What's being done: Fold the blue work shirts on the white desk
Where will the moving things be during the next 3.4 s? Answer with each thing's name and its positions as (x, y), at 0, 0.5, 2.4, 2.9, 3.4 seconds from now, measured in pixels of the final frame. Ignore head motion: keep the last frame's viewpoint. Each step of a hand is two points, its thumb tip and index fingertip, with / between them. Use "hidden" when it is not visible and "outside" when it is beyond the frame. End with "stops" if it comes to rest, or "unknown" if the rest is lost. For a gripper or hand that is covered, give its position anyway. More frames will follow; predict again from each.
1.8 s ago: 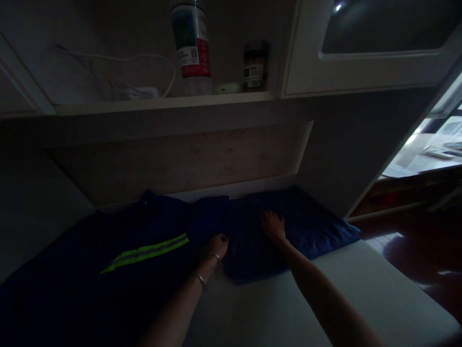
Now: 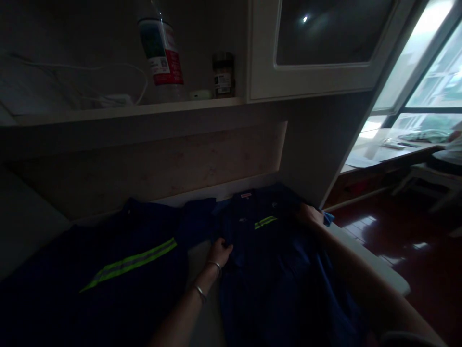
navy work shirt with chest logo and reflective stripe: (278, 270) (280, 270) (101, 315) (105, 297) (105, 297)
left hand: (232, 246)/(228, 243) (219, 250)/(229, 250) unknown
right hand: (292, 212)/(296, 212) (306, 202)/(296, 194) (183, 214)/(186, 211) (237, 211)/(237, 209) (256, 202)/(258, 202)

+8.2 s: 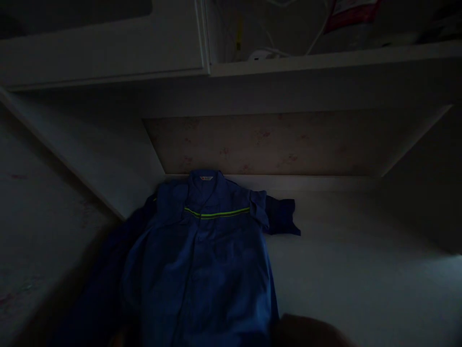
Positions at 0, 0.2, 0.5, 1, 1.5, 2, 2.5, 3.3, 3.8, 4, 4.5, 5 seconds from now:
lighter blue short-sleeved work shirt with thin stripe: (202, 270) (200, 280) (199, 275) (214, 234) (214, 228) (215, 236) (215, 236) (216, 242) stops

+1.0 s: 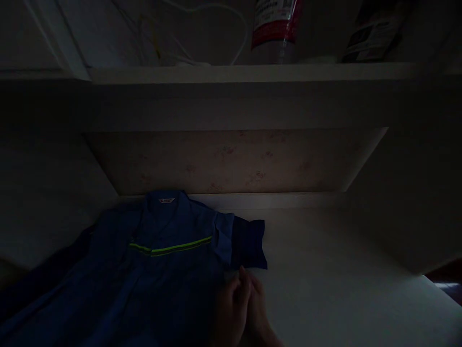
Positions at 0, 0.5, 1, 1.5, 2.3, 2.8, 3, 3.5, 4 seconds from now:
lighter blue short-sleeved work shirt with thin stripe: (148, 287) (154, 275) (154, 287) (154, 287) (151, 298) stops
left hand: (251, 276)/(256, 294) (242, 279)/(250, 295) stops

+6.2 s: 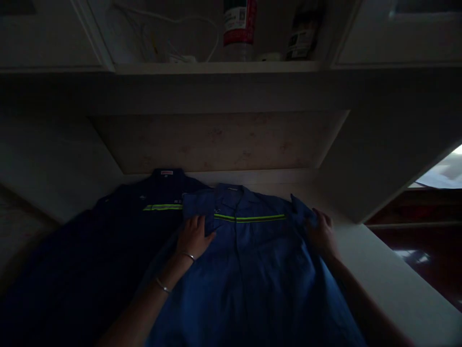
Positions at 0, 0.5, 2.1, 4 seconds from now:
lighter blue short-sleeved work shirt with thin stripe: (242, 275) (234, 270) (237, 268) (235, 264)
left hand: (213, 230)/(206, 217) (146, 224)/(145, 226) (196, 215)/(193, 208) (156, 230)/(155, 225)
right hand: (305, 218)/(311, 209) (270, 234)/(269, 224) (287, 211)/(288, 206) (246, 220)/(245, 217)

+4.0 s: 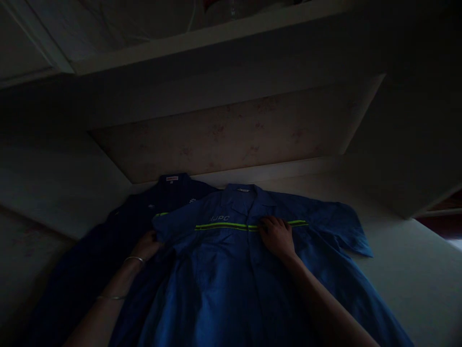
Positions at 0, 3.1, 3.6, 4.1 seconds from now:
lighter blue short-sleeved work shirt with thin stripe: (253, 275) (266, 271) (269, 275) hidden
left hand: (165, 241)/(165, 236) (229, 232)/(225, 218) stops
right hand: (261, 225)/(260, 221) (346, 201)/(344, 201) (350, 206)/(346, 196) unknown

